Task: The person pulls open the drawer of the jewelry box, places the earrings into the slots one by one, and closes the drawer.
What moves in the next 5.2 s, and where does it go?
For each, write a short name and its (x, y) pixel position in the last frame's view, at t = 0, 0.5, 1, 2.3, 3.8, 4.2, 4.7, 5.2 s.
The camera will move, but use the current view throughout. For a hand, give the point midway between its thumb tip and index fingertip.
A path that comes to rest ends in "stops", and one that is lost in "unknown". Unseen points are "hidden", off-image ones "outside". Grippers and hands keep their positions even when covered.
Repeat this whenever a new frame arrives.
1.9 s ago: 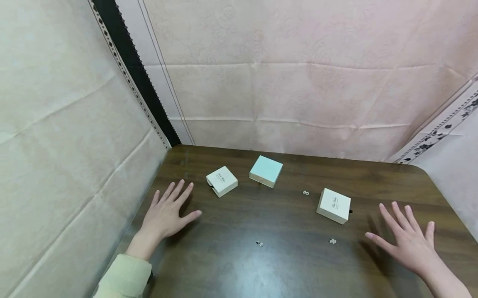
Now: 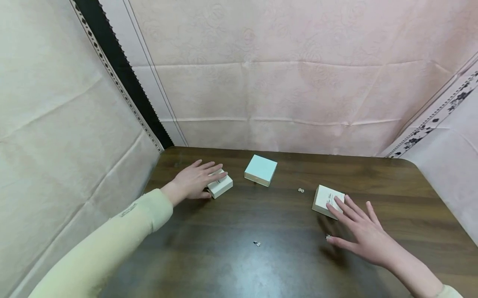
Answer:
white jewelry box with drawer: (220, 185) (221, 185) (224, 185) (229, 191) (226, 201) (228, 201) (229, 199) (228, 196)
left hand: (217, 186) (220, 185) (224, 186) (230, 189) (224, 201) (228, 200) (230, 199) (232, 196)
right hand: (325, 222) (313, 230) (309, 234) (300, 226) (297, 222) (290, 219) (275, 211) (259, 200)

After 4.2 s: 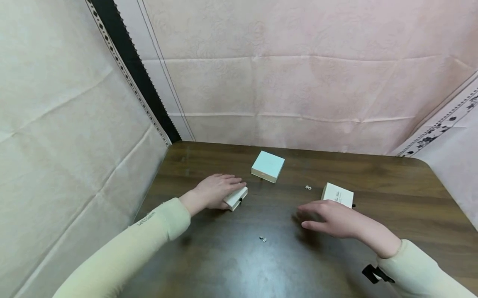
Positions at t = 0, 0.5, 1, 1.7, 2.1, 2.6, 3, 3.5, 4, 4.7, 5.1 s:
right hand: (297, 216) (282, 209) (266, 197) (249, 190) (245, 191) (244, 193) (242, 193) (243, 192) (243, 193) (246, 192) (247, 192)

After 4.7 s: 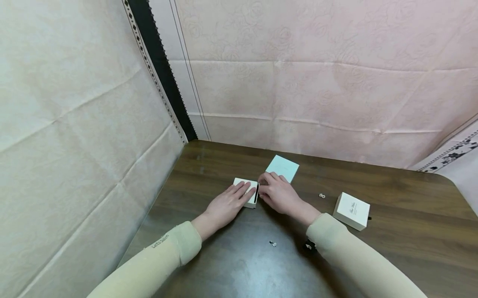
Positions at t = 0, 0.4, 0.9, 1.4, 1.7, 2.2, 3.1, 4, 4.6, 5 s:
right hand: (259, 194) (261, 194) (265, 196) (269, 198) (272, 198) (274, 198) (276, 209) (271, 237) (270, 239) (268, 242)

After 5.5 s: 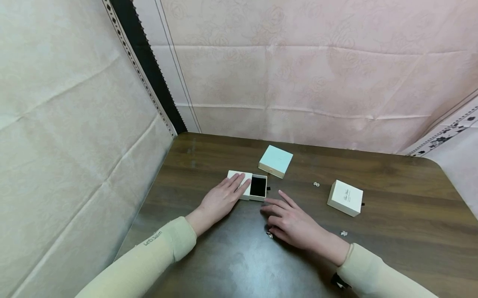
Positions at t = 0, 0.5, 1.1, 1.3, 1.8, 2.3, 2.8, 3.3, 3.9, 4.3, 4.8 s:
small silver earring: (268, 233) hidden hidden hidden (271, 222) (277, 220) (278, 223) (273, 224) (269, 223) stops
right hand: (269, 229) (267, 232) (267, 230) (268, 229) (272, 220) (276, 221) (280, 224) (274, 226) stops

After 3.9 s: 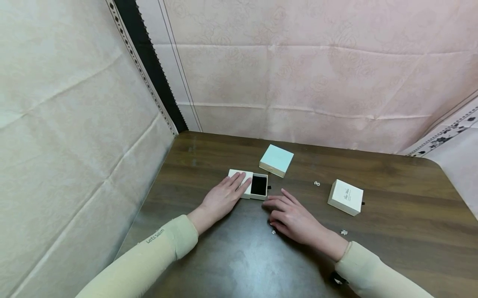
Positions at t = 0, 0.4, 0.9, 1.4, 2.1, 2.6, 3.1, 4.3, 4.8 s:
small silver earring: (270, 222) (269, 224) (270, 221) (270, 202) (262, 184) stops
right hand: (270, 224) (269, 225) (272, 222) (272, 202) (262, 183) (259, 183) (259, 185) (259, 183) (262, 185)

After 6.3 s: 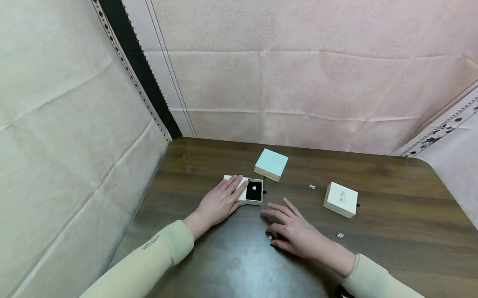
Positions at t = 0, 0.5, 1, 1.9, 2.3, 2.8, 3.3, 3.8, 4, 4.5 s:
small silver earring: (270, 238) (270, 238) (269, 237) (270, 237) (270, 235) (271, 234) hidden hidden hidden (269, 224)
right hand: (268, 238) (267, 240) (268, 235) (269, 235) (270, 234) (274, 226) (269, 232) (269, 233) (271, 232) (269, 226)

